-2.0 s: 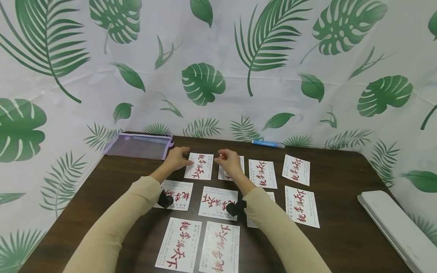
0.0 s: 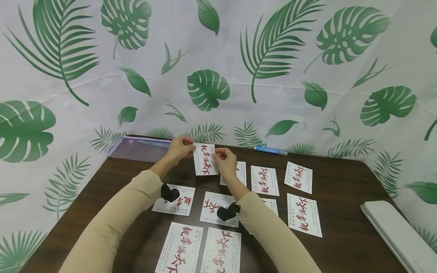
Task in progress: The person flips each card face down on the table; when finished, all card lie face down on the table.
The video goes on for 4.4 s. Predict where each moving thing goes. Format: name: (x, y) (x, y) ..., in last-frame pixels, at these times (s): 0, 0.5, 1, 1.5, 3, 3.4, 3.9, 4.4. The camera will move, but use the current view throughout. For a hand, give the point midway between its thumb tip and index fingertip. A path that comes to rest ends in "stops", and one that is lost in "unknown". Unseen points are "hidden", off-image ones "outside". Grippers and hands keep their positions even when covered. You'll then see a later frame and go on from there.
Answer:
white card with red calligraphy: (206, 159) (208, 154) (203, 156) (199, 163) stops
left hand: (197, 146) (206, 137) (196, 154) (191, 160) (219, 161) (229, 165) (229, 167) (229, 159)
right hand: (215, 152) (213, 151) (217, 156) (212, 164) (247, 160) (248, 164) (248, 161) (251, 159)

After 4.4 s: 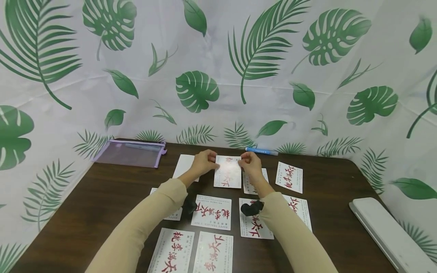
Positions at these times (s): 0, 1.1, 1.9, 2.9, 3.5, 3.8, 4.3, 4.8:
white card with red calligraphy: (227, 171) (227, 147) (223, 151) (218, 170) stops
left hand: (220, 161) (223, 143) (216, 154) (211, 170) (211, 172) (228, 167) (244, 171) (247, 175)
right hand: (242, 160) (230, 157) (238, 153) (232, 172) (234, 171) (252, 163) (267, 170) (267, 171)

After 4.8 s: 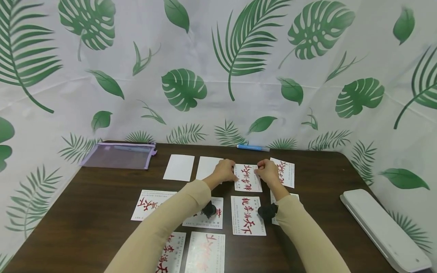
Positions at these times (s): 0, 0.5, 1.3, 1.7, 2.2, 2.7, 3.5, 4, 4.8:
white card with red calligraphy: (248, 178) (248, 177) (242, 168) (240, 153) (242, 153) (243, 155) (244, 171) stops
left hand: (239, 173) (238, 170) (233, 154) (233, 148) (236, 144) (234, 157) (234, 171) (233, 173) (261, 163)
right hand: (259, 168) (260, 164) (255, 159) (239, 163) (254, 153) (257, 155) (256, 171) (256, 172) (292, 164)

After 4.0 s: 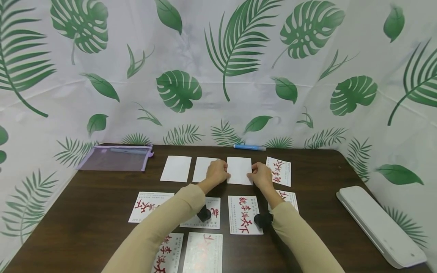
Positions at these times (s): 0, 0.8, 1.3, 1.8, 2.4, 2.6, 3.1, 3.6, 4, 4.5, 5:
white card with red calligraphy: (279, 171) (277, 172) (277, 171) (277, 171) (277, 172) (278, 172) (275, 170) (265, 157) (263, 149) (267, 153) (270, 161)
left hand: (230, 173) (257, 162) (269, 161) (271, 167) (269, 171) (269, 171) (266, 155) (258, 145) (261, 142) (256, 149) (261, 163)
right hand: (252, 172) (288, 163) (291, 164) (290, 166) (292, 164) (294, 163) (289, 159) (270, 159) (267, 157) (282, 155) (286, 162)

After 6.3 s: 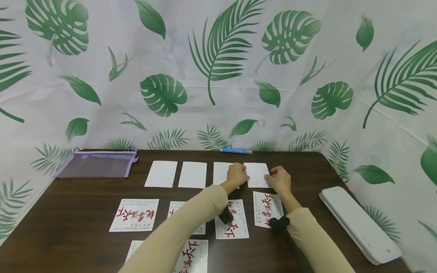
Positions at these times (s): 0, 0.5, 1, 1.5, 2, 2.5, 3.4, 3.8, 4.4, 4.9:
white card with red calligraphy: (135, 215) (135, 215) (135, 215) (135, 215) (133, 213) (133, 215) (164, 170) (159, 169) (148, 191) (139, 202)
left hand: (250, 173) (222, 170) (157, 188) (130, 200) (127, 205) (127, 203) (156, 169) (156, 164) (139, 187) (131, 197)
right hand: (272, 172) (233, 167) (177, 189) (159, 200) (157, 204) (159, 201) (163, 184) (178, 171) (172, 190) (164, 202)

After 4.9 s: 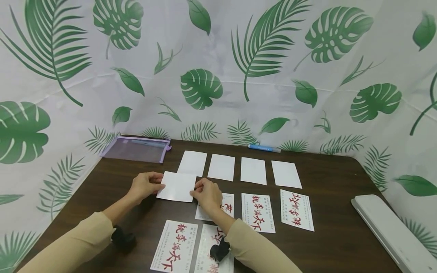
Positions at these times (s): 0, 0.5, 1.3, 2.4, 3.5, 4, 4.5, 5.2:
white card with red calligraphy: (215, 207) (215, 207) (215, 207) (217, 205) (221, 189) (223, 171) (218, 172) (217, 183)
left hand: (166, 182) (167, 185) (188, 184) (206, 195) (208, 175) (212, 166) (205, 165) (204, 180)
right hand: (196, 190) (195, 194) (218, 183) (235, 196) (240, 178) (215, 181) (235, 172) (236, 184)

